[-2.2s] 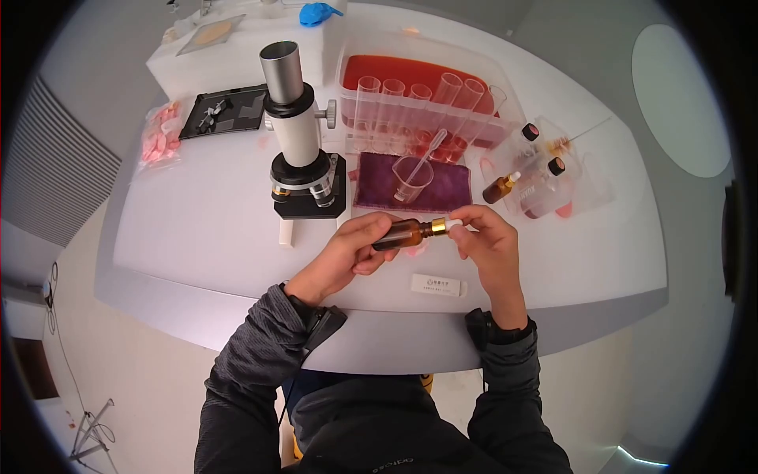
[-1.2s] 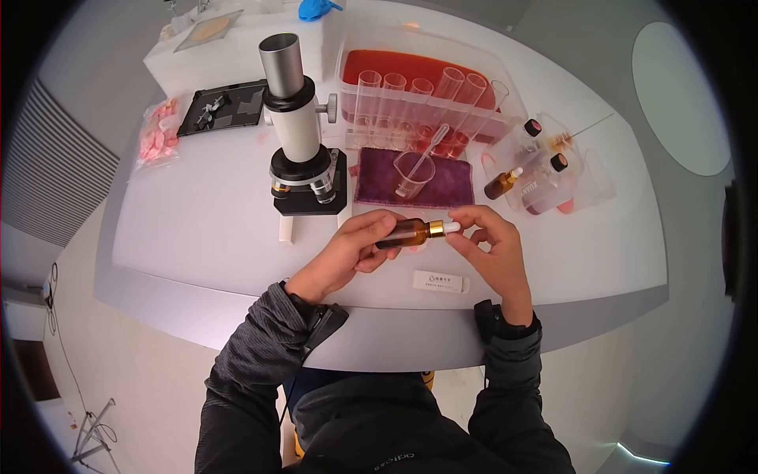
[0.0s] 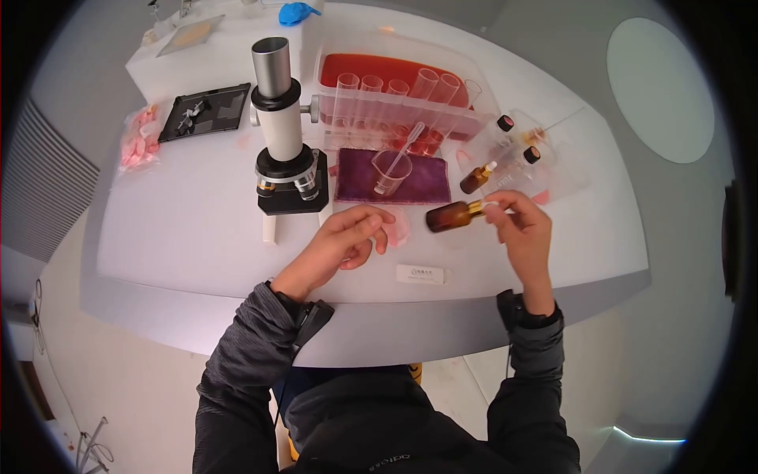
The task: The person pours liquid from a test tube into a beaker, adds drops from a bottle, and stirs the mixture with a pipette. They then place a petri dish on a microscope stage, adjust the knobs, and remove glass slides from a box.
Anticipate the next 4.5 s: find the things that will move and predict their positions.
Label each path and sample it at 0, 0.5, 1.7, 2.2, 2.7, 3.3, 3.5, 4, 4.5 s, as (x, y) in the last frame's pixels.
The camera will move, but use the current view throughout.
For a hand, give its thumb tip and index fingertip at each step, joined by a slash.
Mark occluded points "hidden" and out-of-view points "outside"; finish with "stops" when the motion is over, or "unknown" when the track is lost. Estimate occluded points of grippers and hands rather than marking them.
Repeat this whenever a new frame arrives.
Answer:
amber dropper bottle: (450, 217) (489, 201) (483, 198) stops
amber dropper bottle: (475, 180) (475, 180) (475, 183) (420, 215) (389, 225) (384, 228) stops
gold and white dropper cap: (489, 168) (489, 168) hidden (450, 197) (421, 212) (417, 223) stops
right hand: (486, 209)/(485, 200) (511, 188)/(513, 184) (489, 170)/(496, 167) (462, 194)/(464, 189) (434, 214)/(430, 203) (419, 230)/(415, 210) (419, 236)/(415, 218) stops

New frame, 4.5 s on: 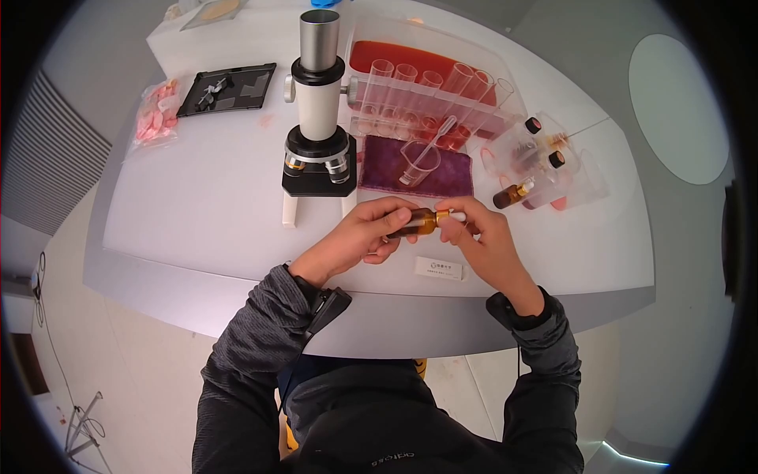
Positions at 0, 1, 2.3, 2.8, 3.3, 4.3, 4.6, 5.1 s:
gold and white dropper cap: (448, 217) (446, 214) (473, 154) (470, 156) (472, 156) (501, 199) (482, 206) (451, 214)
right hand: (443, 230)/(439, 212) (449, 221)/(448, 202) (485, 155)/(482, 149) (481, 157)/(479, 152) (482, 157)/(480, 152) (512, 195)/(506, 190) (493, 204)/(489, 198) (461, 214)/(461, 208)

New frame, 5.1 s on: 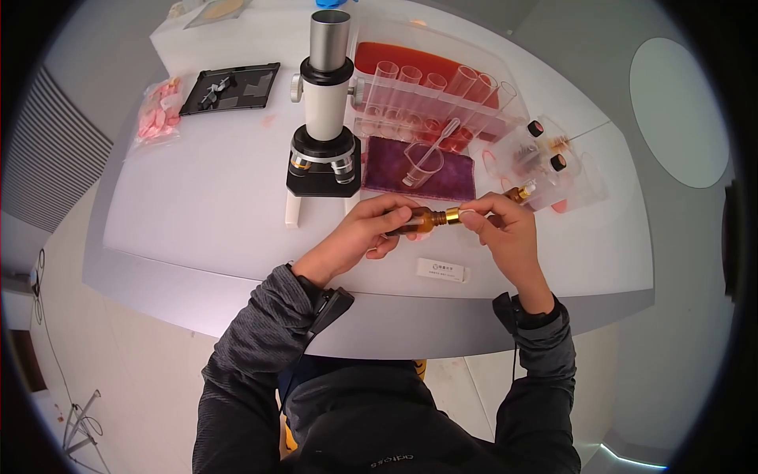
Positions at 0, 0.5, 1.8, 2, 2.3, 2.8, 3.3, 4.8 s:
gold and white dropper cap: (454, 216) (452, 216) (448, 221) (448, 221) (455, 220) (477, 215) (457, 222) (474, 224)
right hand: (463, 216)/(463, 210) (461, 216)/(460, 211) (458, 225)/(458, 217) (460, 227)/(459, 215) (467, 224)/(465, 213) (488, 218)/(485, 207) (469, 226)/(467, 218) (485, 232)/(483, 220)

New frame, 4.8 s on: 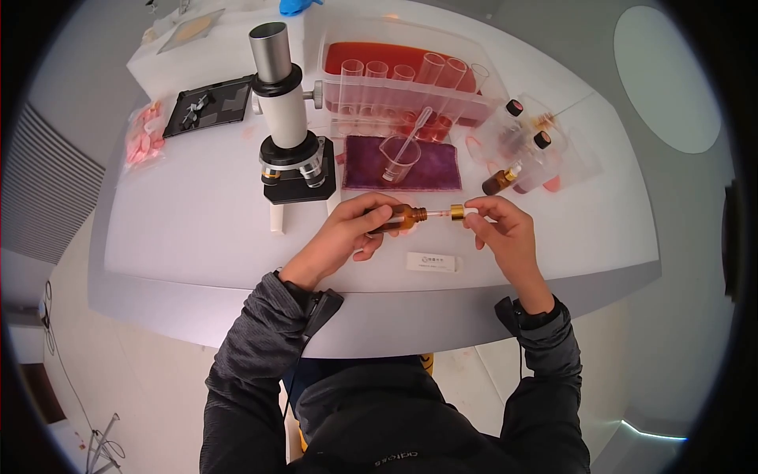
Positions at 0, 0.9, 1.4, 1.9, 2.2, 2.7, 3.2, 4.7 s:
amber dropper bottle: (397, 218) (394, 217) (392, 217) (394, 220) (395, 220) (393, 221) (396, 222) (491, 188)
gold and white dropper cap: (457, 212) (459, 213) (464, 211) (425, 216) (424, 217) (422, 218) (427, 216) hidden
left hand: (387, 207)/(403, 208) (387, 206)/(403, 206) (386, 205)/(401, 206) (388, 206)/(402, 206) (390, 207)/(404, 208) (390, 207)/(403, 208) (391, 213)/(404, 210) (394, 221)/(406, 222)
right hand: (468, 219)/(466, 207) (474, 218)/(469, 207) (476, 216)/(471, 207) (438, 217)/(438, 211) (440, 222)/(440, 214) (435, 227)/(438, 212) (429, 227)/(428, 207) (501, 174)/(501, 161)

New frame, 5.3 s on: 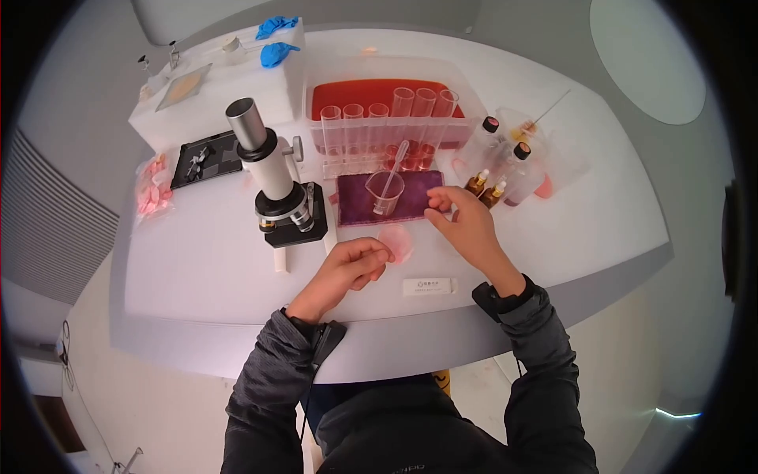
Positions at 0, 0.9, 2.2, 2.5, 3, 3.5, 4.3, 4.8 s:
small clear beaker: (385, 193) (385, 194) (394, 197) (394, 197) (395, 197) (396, 198) (435, 223) (426, 233)
clear plastic pipette: (397, 165) (400, 170) (409, 172) (409, 172) (409, 173) (409, 174) (453, 189) (437, 200)
left hand: (383, 256)/(391, 261) (381, 255)/(389, 260) (379, 248)/(383, 253) (385, 241)/(375, 212) (403, 212)/(377, 165) (406, 212)/(385, 166) (447, 224)/(433, 188) (435, 215)/(430, 205)
right hand: (431, 214)/(435, 194) (385, 214)/(389, 180) (457, 207)/(451, 215) (458, 209)/(455, 231) (458, 213)/(456, 236) (452, 219)/(450, 228) (429, 246)/(447, 204) (424, 252)/(437, 210)

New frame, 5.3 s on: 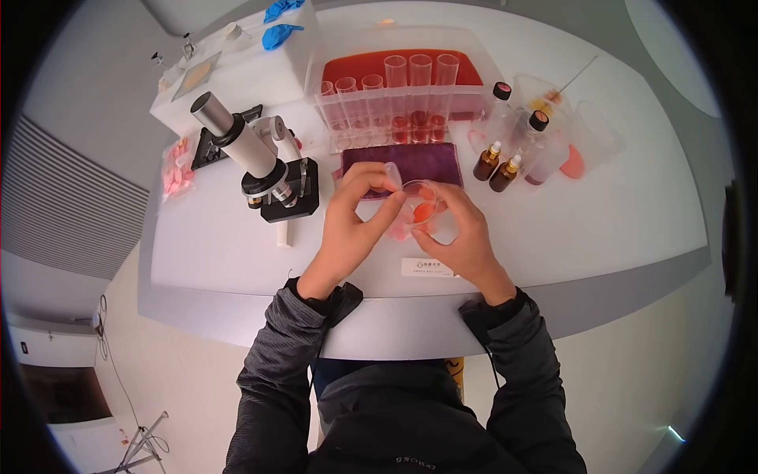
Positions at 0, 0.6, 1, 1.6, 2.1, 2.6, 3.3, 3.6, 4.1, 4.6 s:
clear plastic pipette: (398, 186) (373, 198) (377, 202) (371, 195) (372, 197) (370, 196) (370, 195) (368, 195) (372, 197) (380, 205)
left hand: (396, 198)/(395, 190) (374, 206)/(372, 201) (374, 211)/(372, 205) (370, 206)/(367, 201) (369, 203)/(366, 205) (369, 204)/(367, 203) (367, 204)/(367, 199) (365, 201)/(365, 196) (370, 206)/(369, 201) (378, 213)/(380, 207)
right hand: (420, 228)/(428, 184) (430, 224)/(433, 185) (429, 224)/(428, 186) (425, 226)/(418, 190) (426, 228)/(417, 192) (423, 232)/(421, 196) (416, 232)/(416, 195) (416, 232)/(416, 193) (417, 234)/(423, 197) (409, 243)/(416, 192)

